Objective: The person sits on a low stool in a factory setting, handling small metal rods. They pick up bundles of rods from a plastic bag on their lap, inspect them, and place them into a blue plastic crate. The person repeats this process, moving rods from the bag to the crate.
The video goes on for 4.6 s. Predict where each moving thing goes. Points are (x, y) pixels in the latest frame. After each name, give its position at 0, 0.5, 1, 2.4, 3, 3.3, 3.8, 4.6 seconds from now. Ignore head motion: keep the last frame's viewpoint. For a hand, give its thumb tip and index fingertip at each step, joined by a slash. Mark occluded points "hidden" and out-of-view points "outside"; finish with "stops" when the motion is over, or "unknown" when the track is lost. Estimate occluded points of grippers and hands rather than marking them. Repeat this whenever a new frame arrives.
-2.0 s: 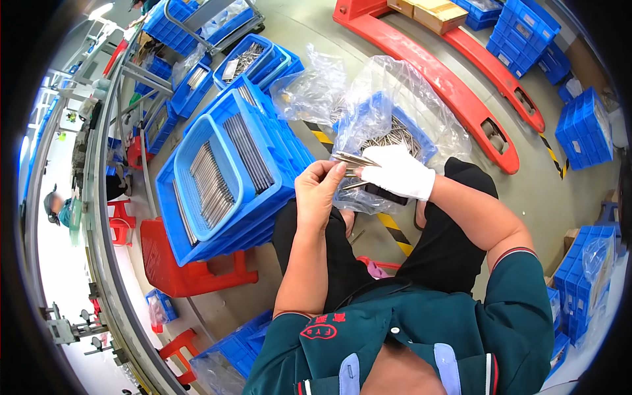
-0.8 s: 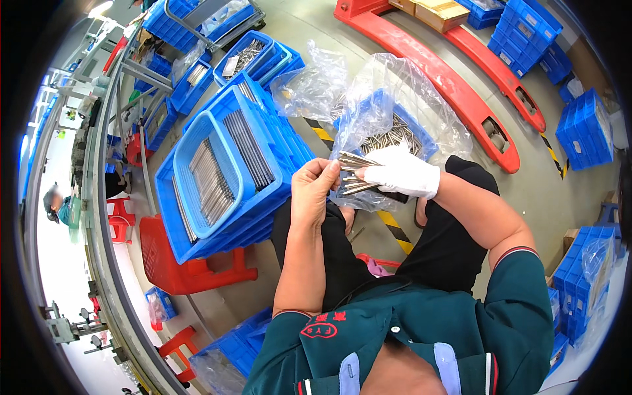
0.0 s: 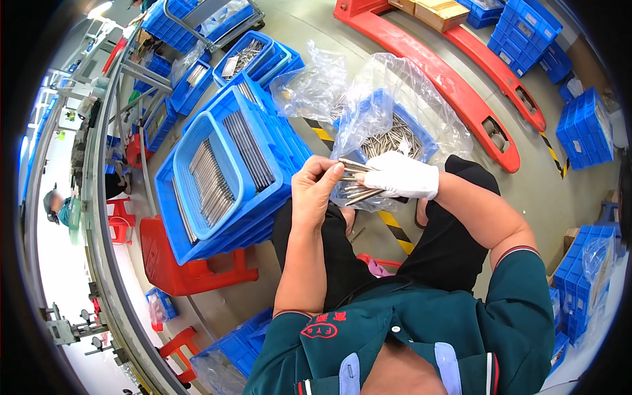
bundle of metal rods: (363, 181) (363, 182) (363, 190) (186, 167) (191, 171) (186, 173) (187, 174) (174, 182)
left hand: (340, 166)/(341, 169) (328, 159)/(330, 162) (339, 171)/(341, 170) (355, 162)/(366, 172) (358, 166)/(369, 166) (359, 167)/(372, 164) (358, 167)/(370, 160) (341, 169)/(351, 178)
right hand: (363, 183)/(372, 186) (359, 185)/(374, 190) (360, 194)/(376, 203) (214, 162)/(220, 147) (207, 160)/(207, 159) (209, 164)/(204, 164) (206, 164)/(206, 163) (191, 130)/(186, 119)

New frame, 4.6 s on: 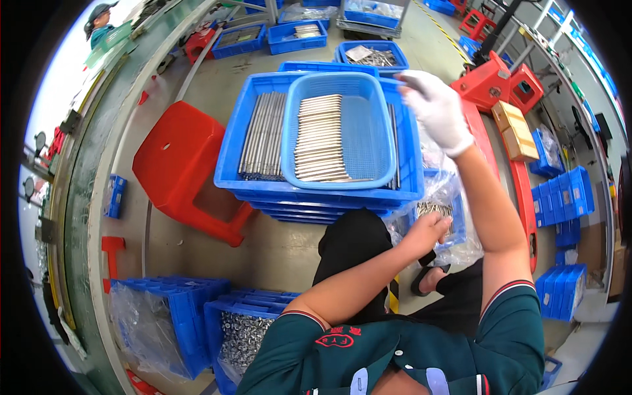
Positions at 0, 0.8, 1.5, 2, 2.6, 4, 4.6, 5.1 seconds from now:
single metal rod: hidden hidden hidden (455, 219) (483, 210) (501, 207) (489, 207) (492, 203)
small metal ring: hidden hidden (440, 221) (445, 202) (471, 198) (463, 199) (465, 201) hidden
left hand: (450, 218)/(446, 229) (438, 215)/(436, 230) (439, 212)/(440, 225) (443, 196)/(448, 199) (471, 190)/(474, 195) (461, 191)/(465, 196) (463, 197)/(465, 199) (469, 196)/(467, 196)
right hand: (406, 91)/(404, 77) (364, 276)/(365, 276) (361, 289)/(359, 288) (462, 228)/(456, 226) (488, 220)/(484, 218) (497, 205)/(494, 201) (486, 208)/(484, 203) (490, 203)/(490, 200)

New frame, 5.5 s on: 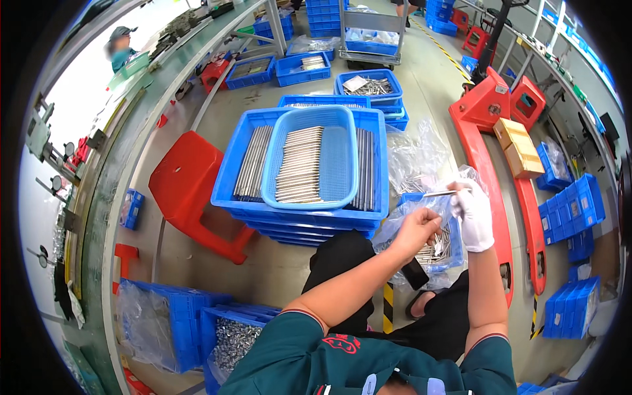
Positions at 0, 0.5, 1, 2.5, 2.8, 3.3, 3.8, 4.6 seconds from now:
single metal rod: (443, 193) (314, 121) hidden hidden hidden hidden hidden hidden
left hand: (440, 220)/(439, 222) (445, 224)/(445, 219) (440, 237)/(448, 231) (432, 219)/(435, 220) (431, 219)/(436, 221) (429, 217)/(435, 221) (431, 219)/(435, 222) (428, 214)/(432, 217)
right hand: (458, 189)/(452, 186) (322, 116)/(318, 116) (310, 125)/(309, 126) (435, 248)/(435, 248) (425, 251)/(426, 251) (415, 257)/(415, 257) (415, 256)/(415, 256) (425, 251)/(424, 251)

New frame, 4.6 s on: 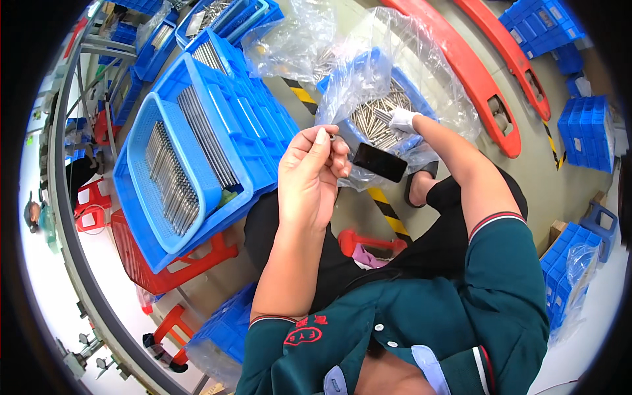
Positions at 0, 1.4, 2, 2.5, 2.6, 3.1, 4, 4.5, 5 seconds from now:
bundle of metal rods: (387, 117) (340, 137) (347, 143) (362, 106) (367, 104) (368, 113) (356, 118) (359, 125) (357, 127)
small metal ring: (332, 137) hidden hidden (327, 123) (333, 124) (352, 132) hidden hidden hidden
left hand: (322, 132)/(334, 129) (314, 96)/(333, 97) (305, 102)/(323, 108) (315, 115)/(331, 114) (323, 118)/(336, 115) (339, 127)/(347, 124) (315, 123)/(318, 117) (327, 129)/(329, 127) (305, 122)/(310, 118)
right hand: (391, 126)/(390, 126) (363, 143)/(359, 122) (357, 156)/(359, 144) (372, 120)/(376, 118) (375, 119)/(377, 115) (375, 128)/(377, 119) (365, 129)/(372, 124) (367, 136)/(375, 130) (365, 134)/(374, 129)

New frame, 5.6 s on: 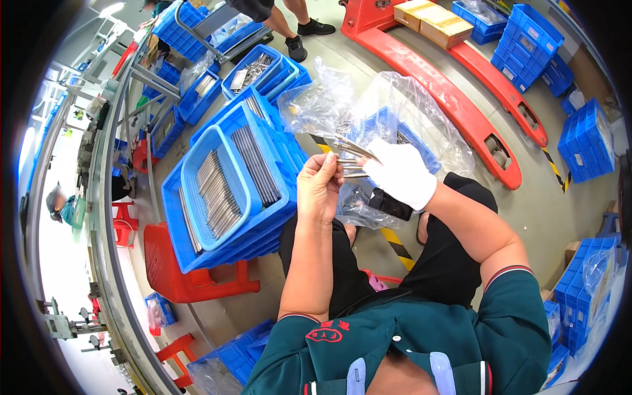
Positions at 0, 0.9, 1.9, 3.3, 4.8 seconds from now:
bundle of metal rods: (359, 161) (361, 158) (362, 168) (360, 171) (358, 174)
right hand: (364, 162)/(375, 161) (363, 160)/(374, 158) (366, 170)/(369, 173) (363, 173)/(363, 178) (361, 177)/(366, 182)

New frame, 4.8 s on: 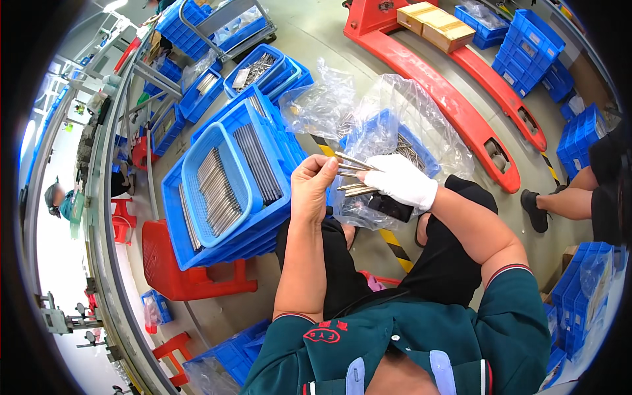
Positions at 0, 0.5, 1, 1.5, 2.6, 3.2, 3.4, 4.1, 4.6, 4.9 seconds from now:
bundle of metal rods: (359, 174) (358, 173) (358, 173) (362, 175) (358, 181) (359, 161) (353, 177) (368, 171) stops
left hand: (334, 160)/(335, 163) (329, 158)/(335, 159) (331, 159)/(338, 158) (316, 154)/(321, 154) (331, 158)/(341, 158) (318, 155)/(332, 156) (321, 147)/(338, 151) (329, 152)/(344, 152) (362, 154)/(373, 144) (348, 152)/(358, 155)
right hand: (363, 176)/(367, 182) (363, 174)/(368, 176) (363, 175)/(369, 179) (365, 177)/(368, 178) (364, 183)/(373, 184) (367, 164)/(366, 176) (358, 183)/(363, 191) (360, 169)/(357, 170) (362, 140)/(358, 144) (370, 135)/(361, 141)

